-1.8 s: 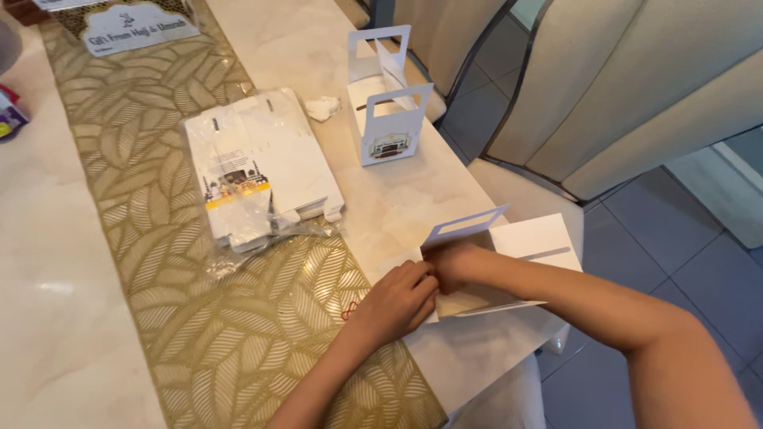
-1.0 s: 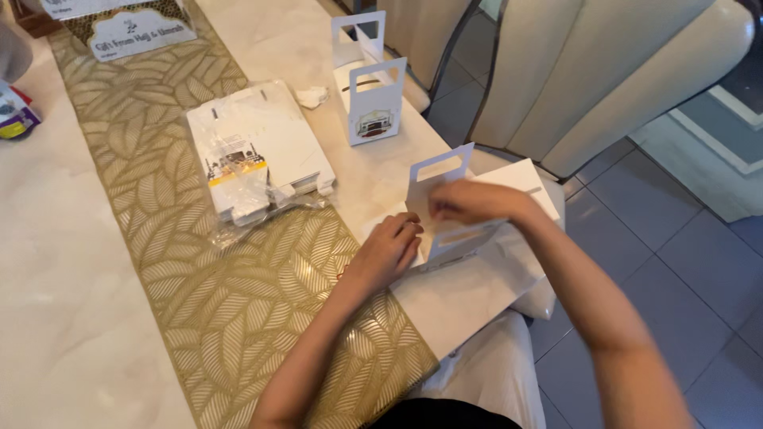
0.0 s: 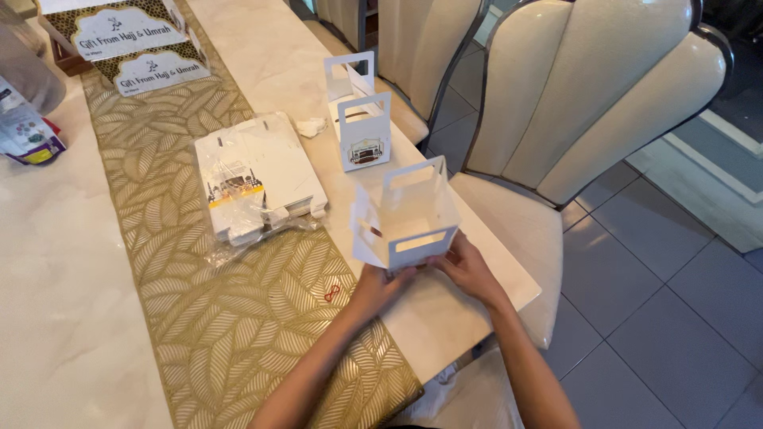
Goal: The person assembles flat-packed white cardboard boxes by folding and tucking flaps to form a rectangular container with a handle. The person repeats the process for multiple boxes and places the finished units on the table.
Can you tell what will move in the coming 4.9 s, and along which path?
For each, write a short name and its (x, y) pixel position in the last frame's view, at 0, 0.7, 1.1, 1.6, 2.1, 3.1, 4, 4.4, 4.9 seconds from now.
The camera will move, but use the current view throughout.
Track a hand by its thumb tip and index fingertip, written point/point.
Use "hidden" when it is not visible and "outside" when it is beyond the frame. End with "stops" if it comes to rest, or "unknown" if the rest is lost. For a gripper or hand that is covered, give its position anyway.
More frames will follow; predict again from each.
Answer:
white cardboard gift box with handles: (411, 229) (295, 129) (322, 113) (323, 105) (331, 120) (327, 99) (335, 106) (326, 110) (328, 108)
white cardboard gift box with handles: (360, 127) (360, 127) (375, 102) (377, 98) (379, 90) (378, 92) (413, 95) (383, 98) (381, 100)
left hand: (412, 271)/(409, 248) (313, 154)/(296, 144) (330, 142)/(318, 126) (331, 139)/(322, 133) (340, 147)/(312, 121) (336, 134)/(294, 100) (340, 144)/(310, 122) (336, 139)/(312, 119) (333, 142)/(307, 118)
right hand: (431, 260)/(436, 227) (380, 137)/(393, 112) (390, 119)/(395, 99) (392, 119)/(395, 100) (399, 99)/(409, 70) (398, 91)/(400, 84) (431, 104)/(429, 91) (403, 99)/(403, 98) (388, 117)/(395, 79)

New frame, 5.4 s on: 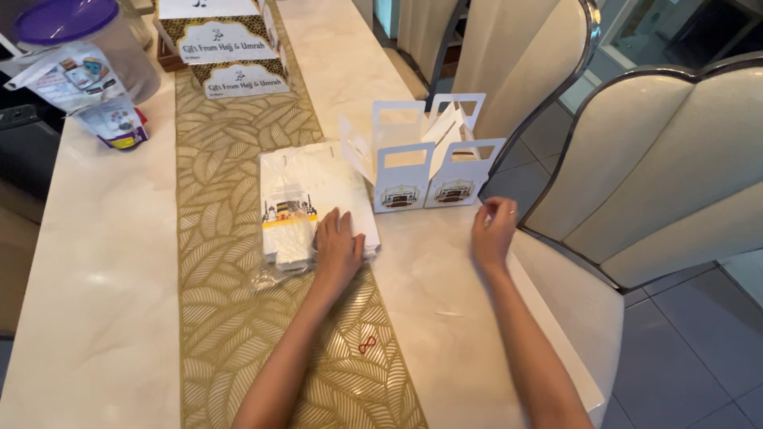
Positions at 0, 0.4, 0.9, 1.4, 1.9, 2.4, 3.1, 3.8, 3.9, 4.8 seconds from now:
white printed cardboard folding box: (314, 200) (314, 200) (314, 200) (314, 200) (305, 203) (299, 209) (311, 191) (453, 243) (474, 251) (532, 294)
left hand: (362, 237)/(345, 212) (340, 246)/(335, 230) (339, 244)/(333, 232) (323, 244)/(319, 237) (335, 241)/(324, 232) (313, 249)/(310, 228) (306, 256)/(267, 235) (379, 264)/(395, 251) (398, 265)/(413, 258) (473, 288)/(453, 244)
right hand: (480, 207)/(488, 200) (365, 247)/(374, 228) (362, 245)/(375, 227) (349, 245)/(365, 230) (346, 221)/(357, 212) (338, 192)/(334, 190) (330, 171)/(333, 128) (510, 248)/(543, 234) (532, 263)/(570, 261) (569, 347)/(582, 322)

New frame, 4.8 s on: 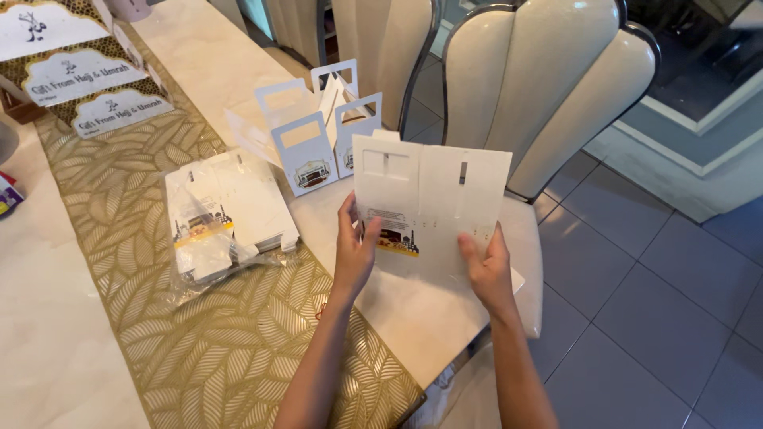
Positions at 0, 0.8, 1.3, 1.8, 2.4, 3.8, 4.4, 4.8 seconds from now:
white printed cardboard folding box: (427, 209) (385, 248) (392, 272) (405, 303) (398, 315) (390, 256) (398, 230) (419, 237)
left hand: (378, 219)/(354, 191) (295, 220)/(342, 207) (373, 246)/(395, 247) (377, 251)/(396, 249) (376, 262)/(393, 235) (368, 256)/(348, 213) (377, 271)/(356, 210) (399, 306)/(364, 213)
right hand: (463, 238)/(470, 216) (412, 297)/(382, 290) (391, 272)/(409, 228) (403, 292)/(420, 240) (396, 301)/(409, 254) (405, 280)/(393, 270) (440, 303)/(442, 255) (507, 298)/(482, 210)

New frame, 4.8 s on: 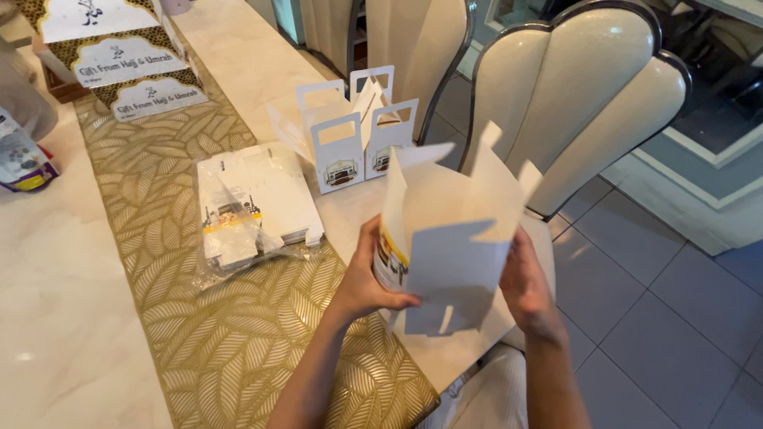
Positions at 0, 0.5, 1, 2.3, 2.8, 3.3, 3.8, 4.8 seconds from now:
white printed cardboard folding box: (447, 238) (442, 241) (448, 239) (429, 242) (426, 247) (440, 251) (433, 244) (447, 249)
left hand: (420, 305)/(390, 213) (372, 242)/(372, 244) (366, 233)/(368, 245) (425, 294)/(340, 204) (424, 293)/(344, 199) (433, 312)/(370, 215) (421, 294)/(344, 202) (421, 324)/(389, 211)
right hand: (529, 304)/(504, 218) (498, 252)/(484, 251) (528, 239)/(512, 249) (419, 289)/(416, 256) (452, 271)/(447, 257) (422, 313)/(430, 239) (446, 286)/(448, 289) (427, 294)/(422, 287)

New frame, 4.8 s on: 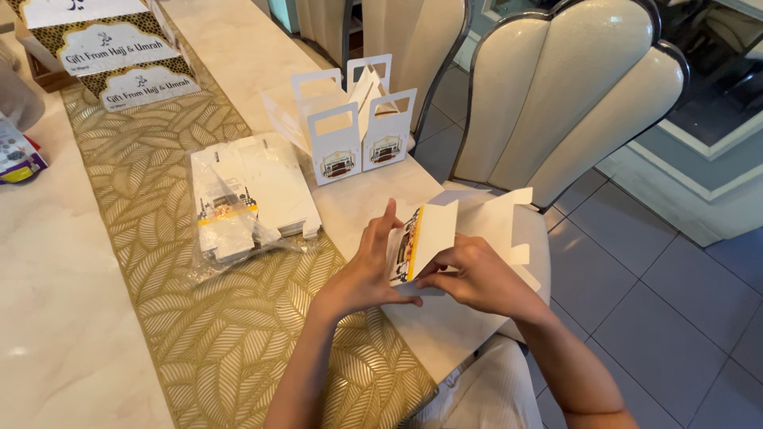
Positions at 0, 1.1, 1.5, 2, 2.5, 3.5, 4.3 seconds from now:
white printed cardboard folding box: (447, 238) (430, 255) (400, 283) (381, 280) (449, 188) (394, 210) (404, 216)
left hand: (421, 313)/(389, 200) (386, 294)/(367, 189) (362, 261)/(397, 214) (389, 267)/(426, 250) (285, 202)/(304, 184) (415, 257)/(363, 203) (426, 257)/(378, 211)
right hand: (428, 283)/(423, 276) (569, 194)/(558, 180) (467, 244)/(467, 196) (455, 238)/(470, 225) (513, 194)/(523, 183) (444, 203)/(444, 190) (420, 212)/(424, 207)

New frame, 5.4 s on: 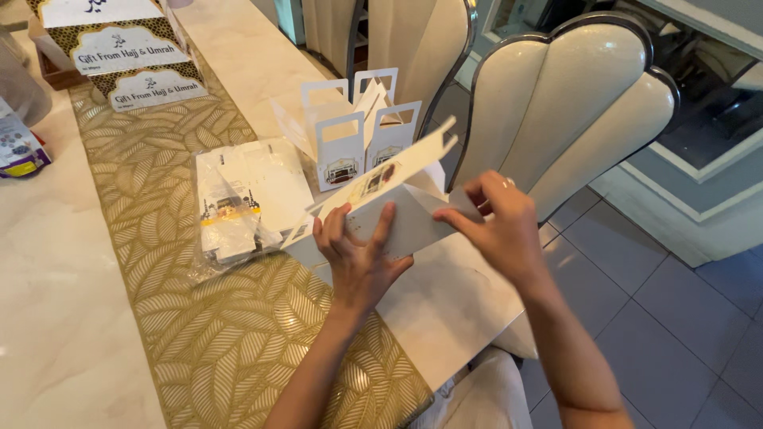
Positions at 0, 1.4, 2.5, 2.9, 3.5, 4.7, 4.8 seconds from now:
white printed cardboard folding box: (381, 209) (409, 211) (442, 229) (445, 225) (435, 237) (422, 227) (415, 232)
left hand: (409, 261)/(390, 209) (403, 264)/(353, 209) (427, 282)/(384, 211) (429, 284)/(387, 210) (417, 297)/(391, 217) (395, 273)/(362, 200) (383, 276)/(356, 200)
right hand: (438, 217)/(460, 200) (498, 241)/(500, 233) (443, 257)/(446, 252) (442, 257)/(440, 249) (463, 283)/(451, 221) (470, 304)/(450, 279) (515, 335)/(492, 293)

